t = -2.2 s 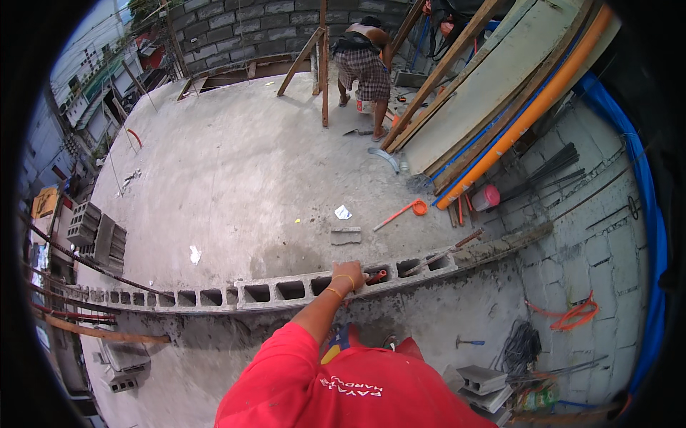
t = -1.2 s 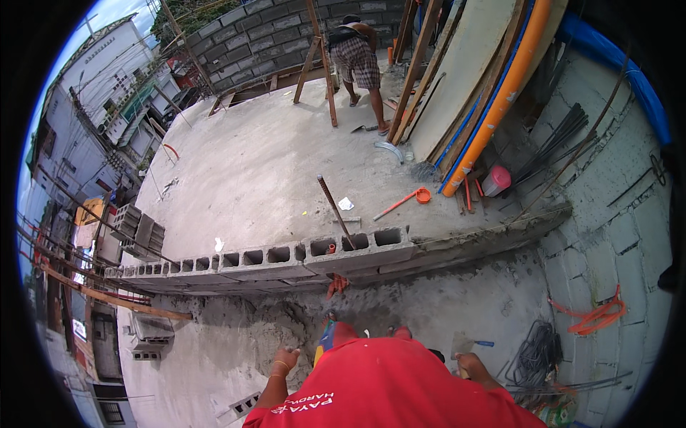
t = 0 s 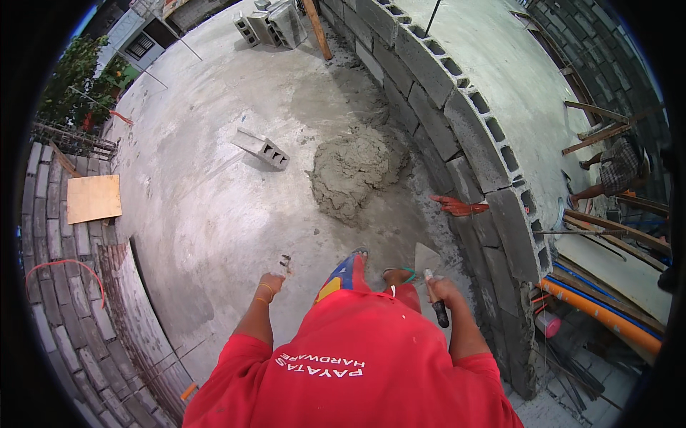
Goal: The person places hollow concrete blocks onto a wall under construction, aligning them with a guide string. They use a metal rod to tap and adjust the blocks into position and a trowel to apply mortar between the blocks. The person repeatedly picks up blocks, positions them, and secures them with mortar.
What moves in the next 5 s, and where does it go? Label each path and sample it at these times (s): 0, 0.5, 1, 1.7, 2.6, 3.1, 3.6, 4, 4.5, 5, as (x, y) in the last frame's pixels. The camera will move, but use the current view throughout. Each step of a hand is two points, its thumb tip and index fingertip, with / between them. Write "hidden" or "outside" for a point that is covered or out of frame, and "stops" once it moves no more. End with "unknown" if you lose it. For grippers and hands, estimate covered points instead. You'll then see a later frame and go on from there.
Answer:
wooden-handled trowel: (430, 274) (364, 188) stops
left hand: (284, 283)/(282, 279) (299, 252)/(300, 254) (331, 222)/(330, 223) (333, 256)/(334, 246) (322, 259)/(320, 253) (297, 279)/(295, 275) (346, 259)/(344, 254) (312, 274)/(316, 265) (319, 264)/(318, 264) (309, 255)/(309, 256)
right hand: (426, 281)/(428, 288) (418, 288)/(416, 294) (417, 352)/(413, 353) (578, 323)/(587, 309) (611, 326)/(615, 318) (583, 378)/(587, 376) (412, 369)/(408, 367) (428, 376)/(427, 372) (403, 385)/(403, 382) (396, 387)/(395, 384)

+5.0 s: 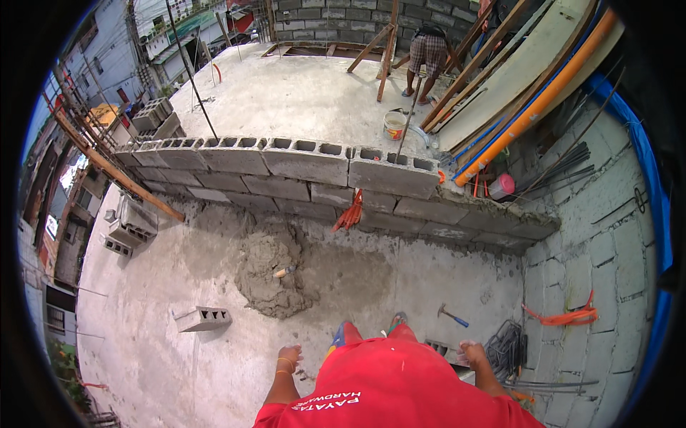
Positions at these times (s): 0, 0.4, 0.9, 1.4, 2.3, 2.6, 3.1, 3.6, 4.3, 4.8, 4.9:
left hand: (298, 346)/(300, 347) (293, 349)/(295, 351) (287, 345)/(289, 346) (283, 347)/(284, 348) (283, 344)/(285, 346) (285, 342)/(287, 344) (291, 344)/(293, 346) (288, 343)/(289, 345) (287, 337)/(288, 338) (305, 347)/(305, 348) (307, 348)/(307, 349)
right hand: (461, 344)/(459, 344) (457, 342)/(455, 342) (449, 336)/(447, 337) (438, 338)/(436, 340) (436, 331)/(435, 333) (441, 329)/(439, 329) (444, 329)/(443, 329) (443, 329)/(440, 329) (442, 338)/(439, 339) (453, 337)/(450, 338) (455, 341)/(451, 342)

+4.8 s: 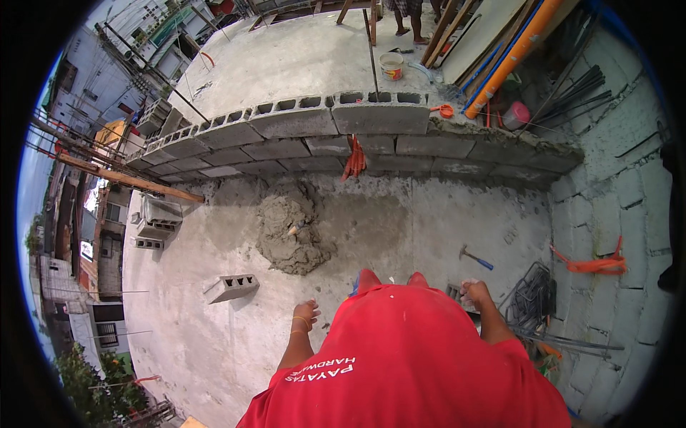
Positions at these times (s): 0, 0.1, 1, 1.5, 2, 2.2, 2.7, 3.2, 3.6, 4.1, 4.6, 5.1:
hollow concrete block: (458, 295) (458, 295) (458, 295) (458, 295) (458, 295) (458, 295) (454, 301) (475, 296) (473, 260) (499, 219) (522, 152) (497, 88)
left hand: (313, 300)/(315, 301) (314, 301)/(316, 302) (306, 353)/(305, 351) (294, 284)/(293, 284) (310, 275)/(307, 274) (335, 240)/(329, 238) (420, 207)/(412, 201) (411, 188)/(403, 186) (445, 181)/(445, 179) (501, 181)/(495, 172) (479, 135)/(465, 138) (450, 66)/(437, 71)
right hand: (464, 283)/(461, 284) (467, 287)/(464, 288) (471, 288)/(469, 290) (465, 344)/(462, 345) (472, 322)/(456, 321) (454, 328)/(439, 319) (442, 316)/(442, 308) (472, 303)/(473, 296) (489, 264)/(482, 265) (515, 221)/(520, 222) (565, 114)/(559, 107) (548, 87)/(539, 74)

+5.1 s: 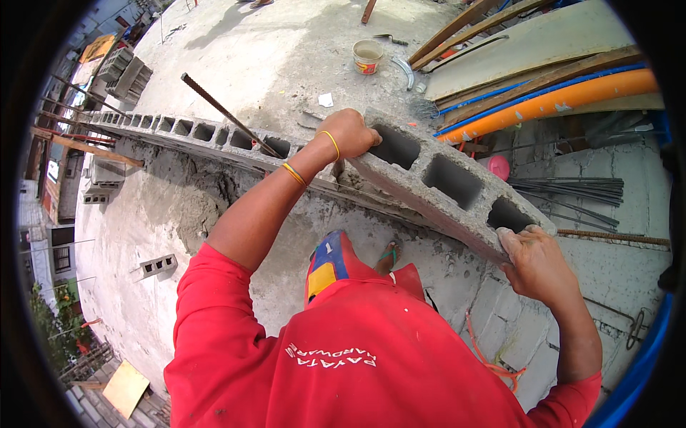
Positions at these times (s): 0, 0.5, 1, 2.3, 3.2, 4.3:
hollow concrete block: (448, 187) (413, 188) (406, 192) (405, 194) (402, 181) (395, 184)
left hand: (376, 141)/(355, 140) (361, 164)/(349, 166) (359, 168)/(346, 170) (350, 169)/(327, 165) (361, 172)/(319, 185) (344, 171)/(323, 179)
right hand: (509, 265)/(508, 240) (459, 228)/(455, 211) (448, 228)/(443, 211) (519, 206)/(517, 204) (449, 197)/(441, 190) (445, 195)/(437, 179)

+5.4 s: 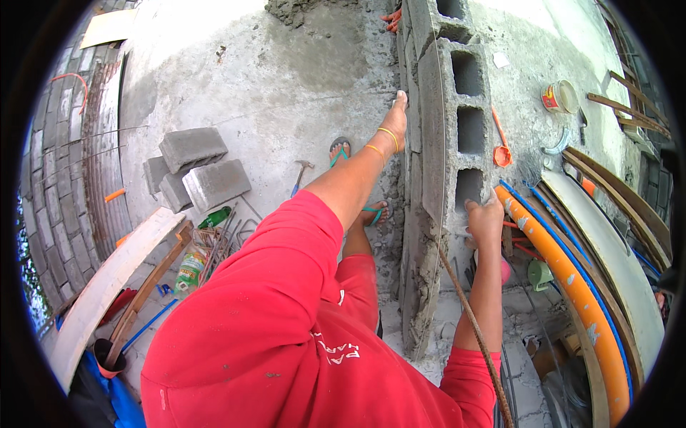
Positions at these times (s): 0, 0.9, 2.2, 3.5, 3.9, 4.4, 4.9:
hollow concrete block: (464, 132) (447, 131) (460, 134) (468, 144) (460, 147) stops
left hand: (406, 93)/(402, 104) (412, 152)/(432, 162) (451, 73)/(421, 44) (464, 81)/(423, 47) (460, 79)/(425, 57) (461, 75)/(423, 56) (467, 129)/(444, 118)
right hand: (468, 202)/(483, 191) (466, 204)/(481, 189) (467, 205)/(483, 191) (531, 55)/(523, 82) (507, 25)/(504, 45) (511, 44)/(507, 66) (491, 242)/(474, 250)

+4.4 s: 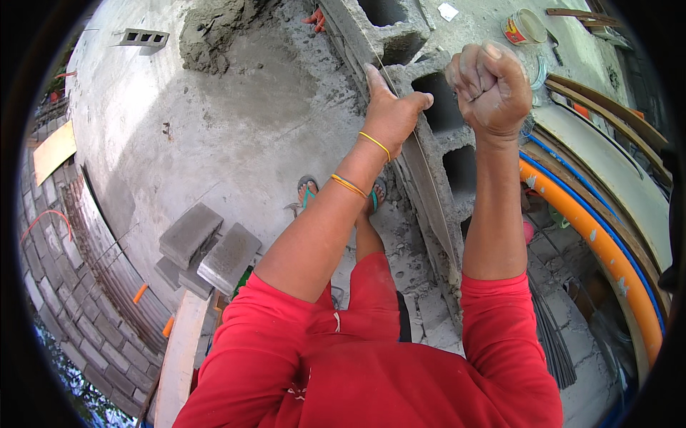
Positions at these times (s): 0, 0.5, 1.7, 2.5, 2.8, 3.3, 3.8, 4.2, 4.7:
hollow concrete block: (450, 171) (447, 170) (425, 134) (429, 142) (433, 144) (445, 149) stops
left hand: (430, 98)/(372, 76) (457, 169)/(425, 148) (406, 193)/(410, 196) (414, 188)/(434, 188) (413, 186)/(432, 186) (302, 251)/(295, 246) (278, 321)/(277, 320) (257, 306)/(260, 302) (293, 352)/(300, 349)
right hand: (494, 59)/(493, 93) (504, 305)/(490, 306) (500, 239)/(516, 217) (473, 223)/(484, 195) (472, 221)/(484, 194) (486, 214)/(495, 192) (485, 304)/(489, 307) (290, 316)/(297, 307) (214, 280)/(215, 268)

